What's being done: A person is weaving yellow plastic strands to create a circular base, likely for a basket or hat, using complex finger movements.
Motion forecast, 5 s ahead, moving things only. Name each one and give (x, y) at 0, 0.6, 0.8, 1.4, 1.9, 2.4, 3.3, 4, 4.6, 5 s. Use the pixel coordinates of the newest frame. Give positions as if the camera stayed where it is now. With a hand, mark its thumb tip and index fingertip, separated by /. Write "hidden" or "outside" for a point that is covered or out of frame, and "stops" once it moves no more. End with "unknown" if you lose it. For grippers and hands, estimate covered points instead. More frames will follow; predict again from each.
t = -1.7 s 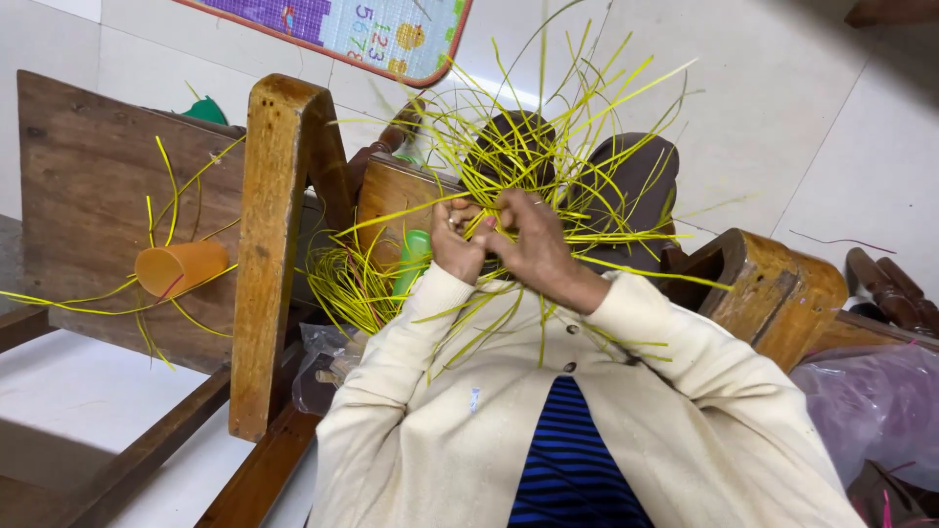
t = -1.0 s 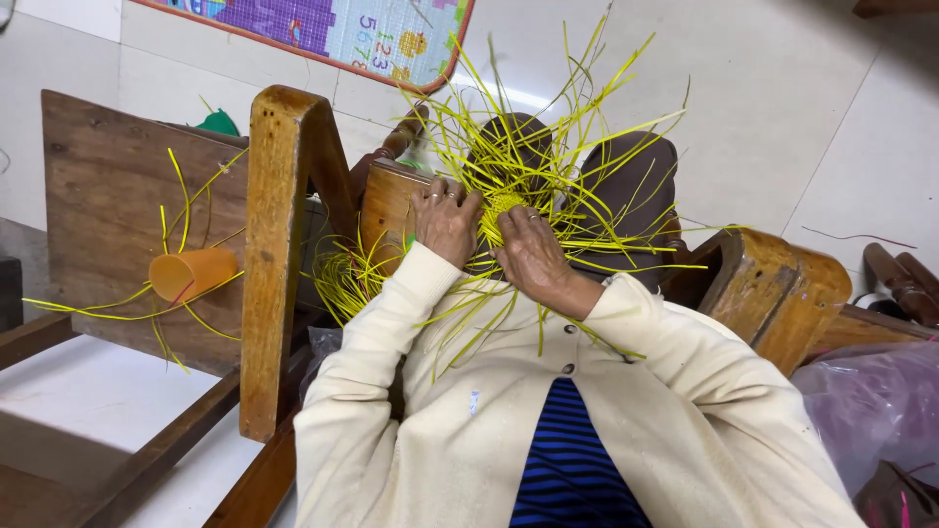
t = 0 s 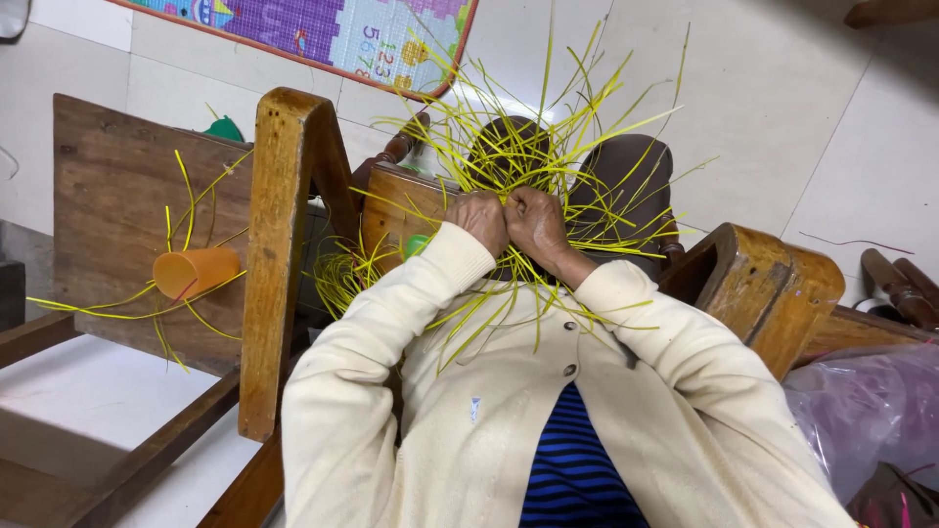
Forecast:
yellow woven base with loose strands: (505, 202) (499, 210) (496, 209) (498, 207) (506, 215) (501, 214) (501, 222) stops
left hand: (498, 214)/(487, 209) (429, 224)/(425, 215) (474, 214)/(474, 209) (476, 218)/(477, 220) (473, 219)/(478, 222) (479, 222)/(482, 223) (490, 231)/(489, 224) (484, 231)/(489, 236) (483, 229)/(488, 235) (491, 231)/(490, 240)
right hand: (512, 204)/(511, 213) (503, 206)/(512, 217) (504, 206)/(512, 215) (490, 211)/(483, 204) (474, 282)/(476, 283) (502, 229)/(500, 243) (503, 225)/(495, 235) (490, 223)/(480, 212) (498, 221)/(495, 227) (496, 215)/(485, 219)

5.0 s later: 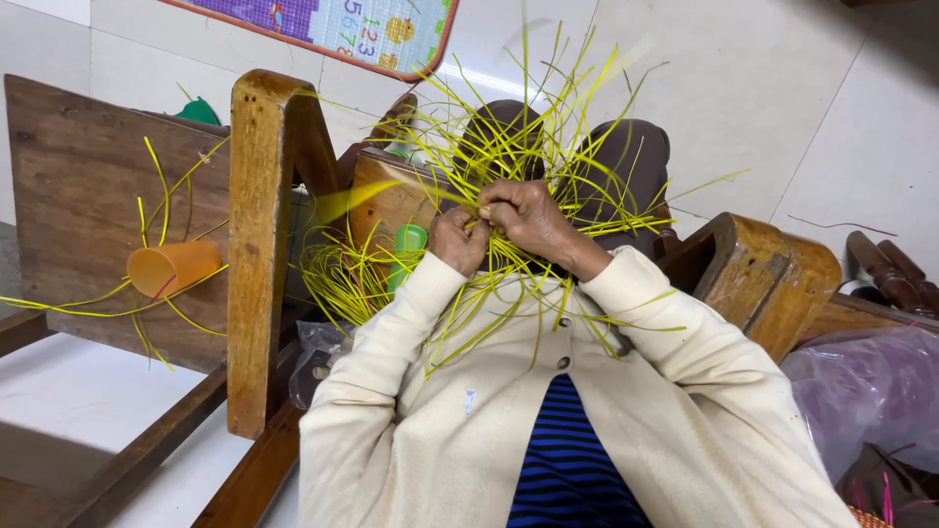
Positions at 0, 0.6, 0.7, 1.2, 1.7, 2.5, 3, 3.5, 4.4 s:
yellow woven base with loose strands: (496, 214) (495, 207) (496, 208) (502, 215) (503, 214) (512, 214) (524, 181) (521, 187) (508, 174)
left hand: (485, 220)/(484, 229) (468, 218)/(477, 213) (469, 216)/(479, 212) (486, 218)/(494, 220) (489, 214)/(496, 216) (486, 215)/(493, 218) (509, 186)/(508, 189) (505, 193)/(512, 194) (478, 165)/(488, 174)
right hand: (491, 204)/(479, 209) (479, 253)/(482, 259) (481, 249)/(485, 256) (495, 206)/(482, 201) (491, 202)/(478, 197) (478, 289)/(481, 294) (512, 206)/(518, 217) (515, 196)/(510, 199) (492, 161)/(510, 164)

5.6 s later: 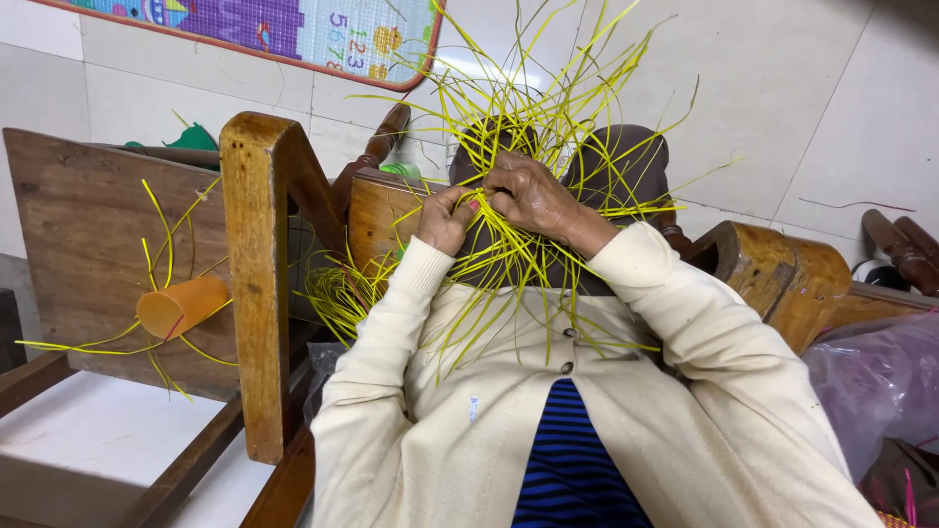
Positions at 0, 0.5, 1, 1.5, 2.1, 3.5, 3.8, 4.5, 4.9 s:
right hand: (490, 192)/(488, 196) (499, 186)/(481, 182) (501, 190)/(492, 196) (494, 197)/(481, 187) (498, 200)/(506, 206) (505, 198)/(495, 182) (508, 192)/(496, 173) (514, 195)/(499, 180) (514, 206)/(516, 213)

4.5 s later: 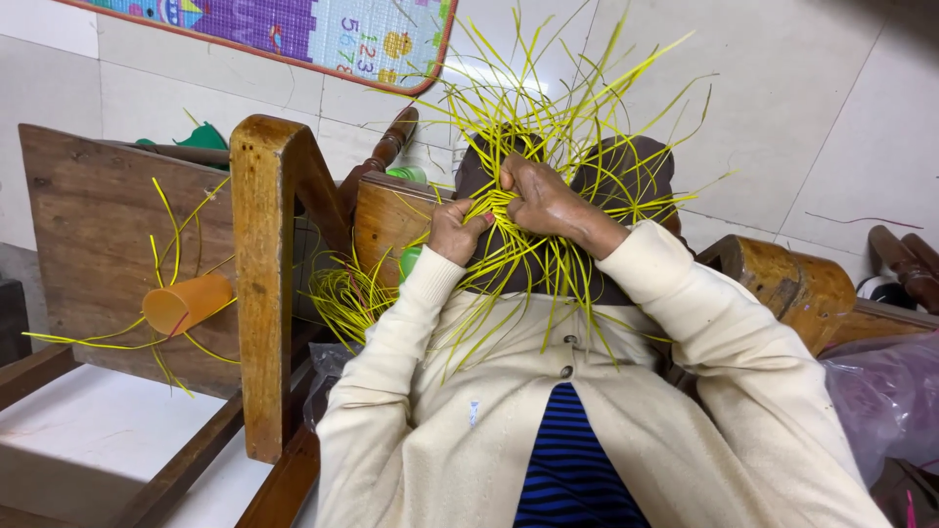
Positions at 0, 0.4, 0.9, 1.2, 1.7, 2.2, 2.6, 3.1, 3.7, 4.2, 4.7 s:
left hand: (483, 215)/(484, 215) (483, 210)/(490, 212) (488, 205)/(487, 204) (478, 215)/(484, 216) (484, 213)/(490, 213) (499, 215)/(495, 210) (502, 215)/(494, 211) (499, 213)/(498, 198) (493, 208)/(479, 161) (493, 201)/(474, 157) (508, 203)/(488, 162)
right hand: (518, 203)/(504, 188) (519, 214)/(520, 221) (508, 229)/(519, 236) (508, 236)/(517, 239) (504, 197)/(491, 198) (507, 202)/(497, 201) (508, 198)/(499, 210) (503, 205)/(493, 208) (496, 205)/(488, 201) (492, 203)/(493, 203) (466, 242)/(464, 246)

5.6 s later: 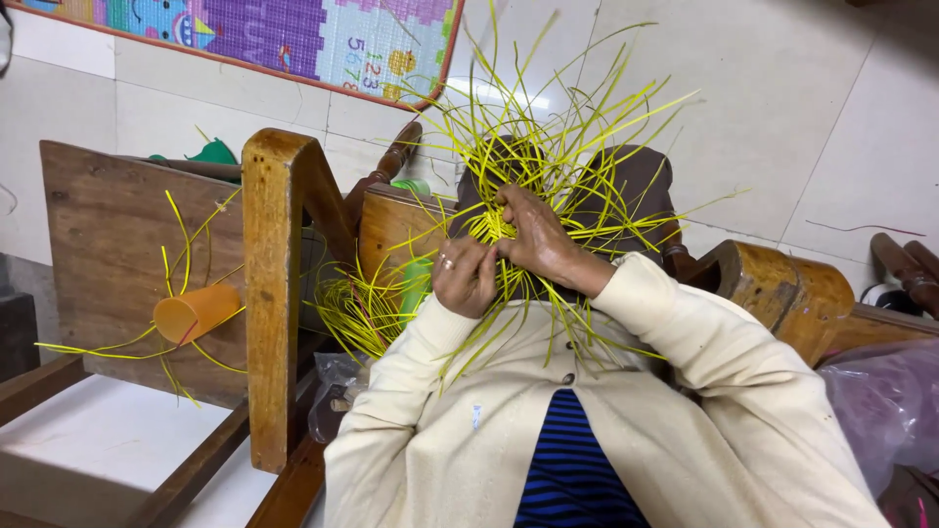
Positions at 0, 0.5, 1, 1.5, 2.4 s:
left hand: (490, 243)/(487, 247) (485, 208)/(477, 213) (485, 216)/(491, 211) (478, 219)/(486, 218) (493, 223)/(493, 219)
right hand: (503, 242)/(499, 201) (495, 241)/(492, 203) (499, 214)/(492, 203) (483, 244)/(482, 249) (507, 203)/(502, 210)

